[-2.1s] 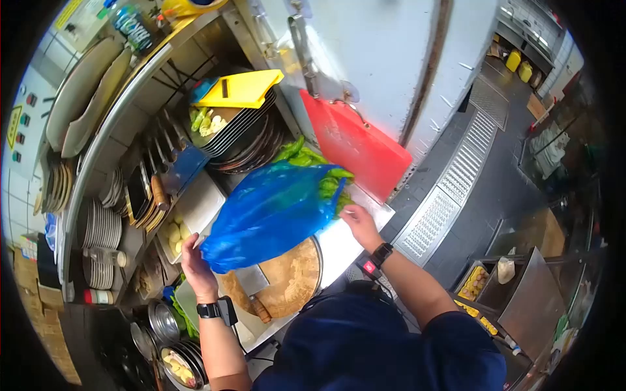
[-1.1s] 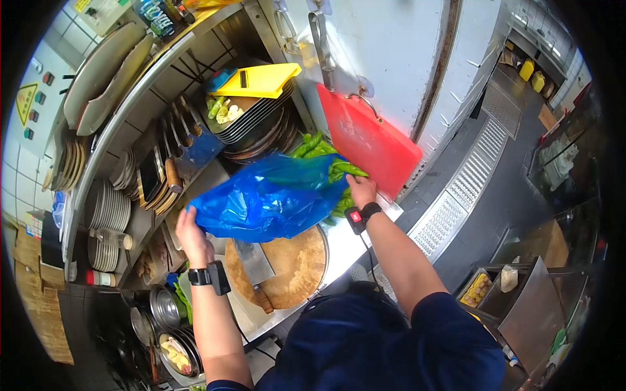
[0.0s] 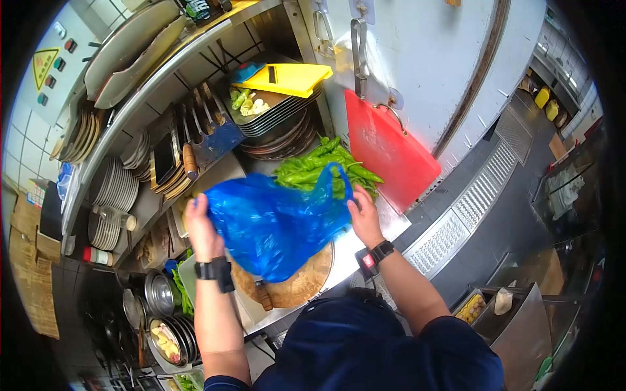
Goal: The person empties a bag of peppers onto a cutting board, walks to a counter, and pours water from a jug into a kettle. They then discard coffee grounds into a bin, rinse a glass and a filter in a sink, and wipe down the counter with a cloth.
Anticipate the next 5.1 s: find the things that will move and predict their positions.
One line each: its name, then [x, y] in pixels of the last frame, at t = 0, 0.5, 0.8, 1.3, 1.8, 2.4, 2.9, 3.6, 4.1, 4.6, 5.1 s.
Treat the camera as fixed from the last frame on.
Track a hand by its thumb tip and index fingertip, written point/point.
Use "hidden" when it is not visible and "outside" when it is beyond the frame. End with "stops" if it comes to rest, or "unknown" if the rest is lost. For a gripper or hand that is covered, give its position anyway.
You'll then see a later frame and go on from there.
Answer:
blue plastic bag: [272, 225] [246, 214] [248, 231] [199, 273] [189, 292] [235, 292] outside outside outside outside hidden
pile of green peppers: [328, 168] [328, 168] [328, 185] [314, 180] [309, 183] [326, 180] [326, 180] hidden hidden hidden hidden
left hand: [203, 194]/[206, 197] [173, 204]/[178, 207] [173, 238]/[175, 235] [142, 287]/[144, 283] [137, 337]/[131, 316] [258, 366]/[231, 352] outside outside outside unknown
right hand: [349, 201]/[351, 194] [343, 210]/[348, 207] [340, 244]/[343, 220] [337, 206]/[340, 192] [333, 206]/[336, 190] [243, 271]/[234, 270] [217, 388]/[215, 390] outside outside outside outside

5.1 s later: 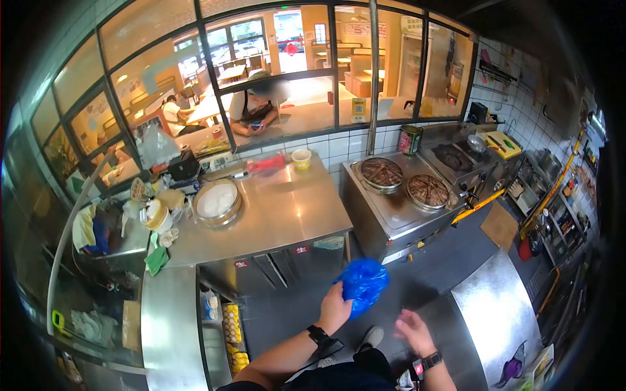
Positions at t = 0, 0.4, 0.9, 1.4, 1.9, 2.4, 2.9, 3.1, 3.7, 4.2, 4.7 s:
blue plastic bag: [362, 283] [417, 251] [446, 204] [455, 192] [458, 184] [504, 174] [531, 190] [539, 190] [553, 173] [553, 166] [552, 157]
left hand: [351, 297]/[344, 282] [409, 287]/[414, 285] [433, 233]/[437, 225] [447, 210]/[458, 182] [450, 200]/[454, 188] [498, 178]/[497, 178] [522, 198]/[527, 196] [530, 200]/[535, 199] [545, 182]/[553, 180] [547, 172]/[547, 170] [549, 163]/[550, 159]
right hand: [399, 322]/[401, 312] [425, 262]/[415, 258] [447, 224]/[442, 219] [440, 212]/[436, 207] [451, 188]/[446, 188] [507, 183]/[502, 181] [529, 192]/[524, 196] [535, 195]/[531, 198] [550, 191]/[548, 193] [554, 172]/[552, 174] [550, 166]/[549, 165]

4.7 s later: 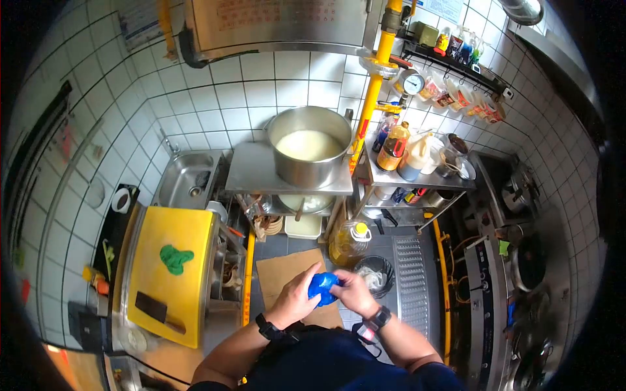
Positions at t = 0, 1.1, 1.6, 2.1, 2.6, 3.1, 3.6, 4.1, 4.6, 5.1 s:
blue plastic bag: [323, 287] [342, 114] [342, 115] [343, 115] [343, 115] [319, 110] [319, 110] hidden hidden hidden
left hand: [317, 293]/[315, 263] [242, 229]/[240, 233] [251, 222]/[256, 227] [245, 232]/[242, 234] [232, 238]/[228, 236] [162, 237]/[190, 209] [175, 233]/[210, 212] [225, 311]/[236, 280] [402, 383]/[406, 385] outside
right hand: [327, 288]/[323, 282] [352, 97]/[345, 99] [354, 113]/[347, 118] [352, 111]/[345, 117] [352, 101]/[347, 109] [347, 149]/[337, 157] [258, 216]/[250, 205] [247, 274]/[243, 271] [336, 240]/[332, 240] [307, 318]/[297, 326]

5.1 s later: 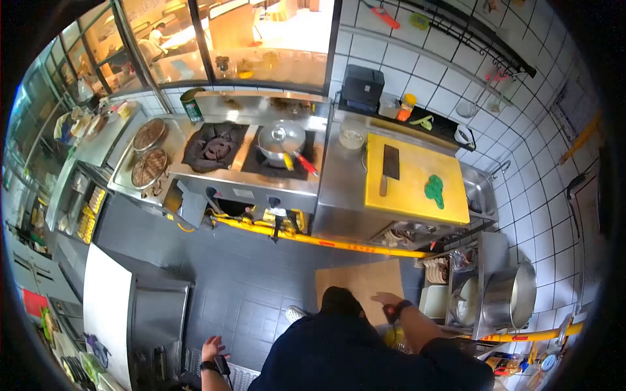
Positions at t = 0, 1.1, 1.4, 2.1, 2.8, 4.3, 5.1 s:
left hand: [217, 338]/[217, 336] [157, 308]/[153, 317] [133, 301]/[131, 310] [118, 282]/[111, 303] [113, 288]/[123, 312] [64, 290]/[67, 296] [36, 252]/[37, 253]
right hand: [376, 309]/[368, 300] [150, 204]/[148, 207] [130, 210]/[130, 215] [105, 210]/[110, 213] [87, 189]/[90, 190] [43, 231]/[44, 230] [47, 219]/[47, 213]

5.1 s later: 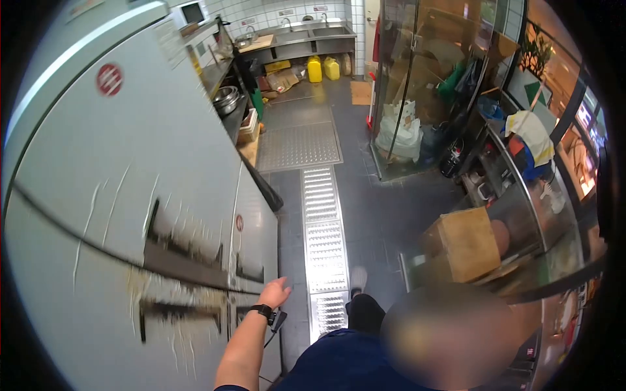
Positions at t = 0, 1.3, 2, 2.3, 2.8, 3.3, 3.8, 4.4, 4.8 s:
left hand: [289, 289]/[282, 279] [285, 79]/[284, 80] [292, 80]/[290, 84] [317, 47]/[316, 48] [347, 50]/[346, 51] [386, 46]/[384, 48] [421, 42]/[421, 44] [442, 41]/[442, 41] [452, 38]/[452, 37]
right hand: [438, 334]/[452, 321] [369, 174]/[368, 179] [360, 59]/[364, 62] [356, 89]/[355, 93] [384, 63]/[386, 68] [402, 73]/[403, 76] [414, 70]/[413, 73] [463, 68]/[465, 71] [461, 71]/[462, 73]

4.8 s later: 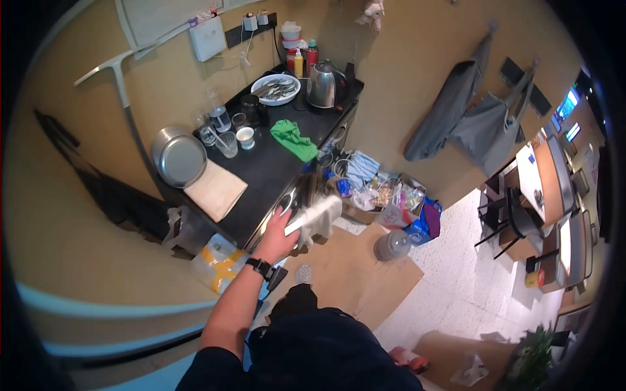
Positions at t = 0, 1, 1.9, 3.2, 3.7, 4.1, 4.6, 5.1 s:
green cleaning cloth: [293, 140] [250, 170] [228, 191] [232, 185] [238, 194] stops
cabinet door with white towel: [313, 220] [307, 216] [307, 216] [307, 216] [307, 216] [326, 195] [326, 202] [326, 202]
left hand: [297, 234]/[289, 211] [268, 177]/[265, 172] [256, 195]/[246, 185] [277, 160]/[271, 152] [299, 161]/[293, 153] [328, 162]/[327, 155] [328, 229]/[325, 226] [338, 233]/[332, 221]
right hand: [386, 354]/[389, 353] [366, 96]/[366, 84] [344, 71]/[336, 61] [338, 52]/[338, 55] [358, 72]/[360, 69] [418, 231]/[422, 233] [434, 287]/[436, 293] [404, 239]/[409, 237]

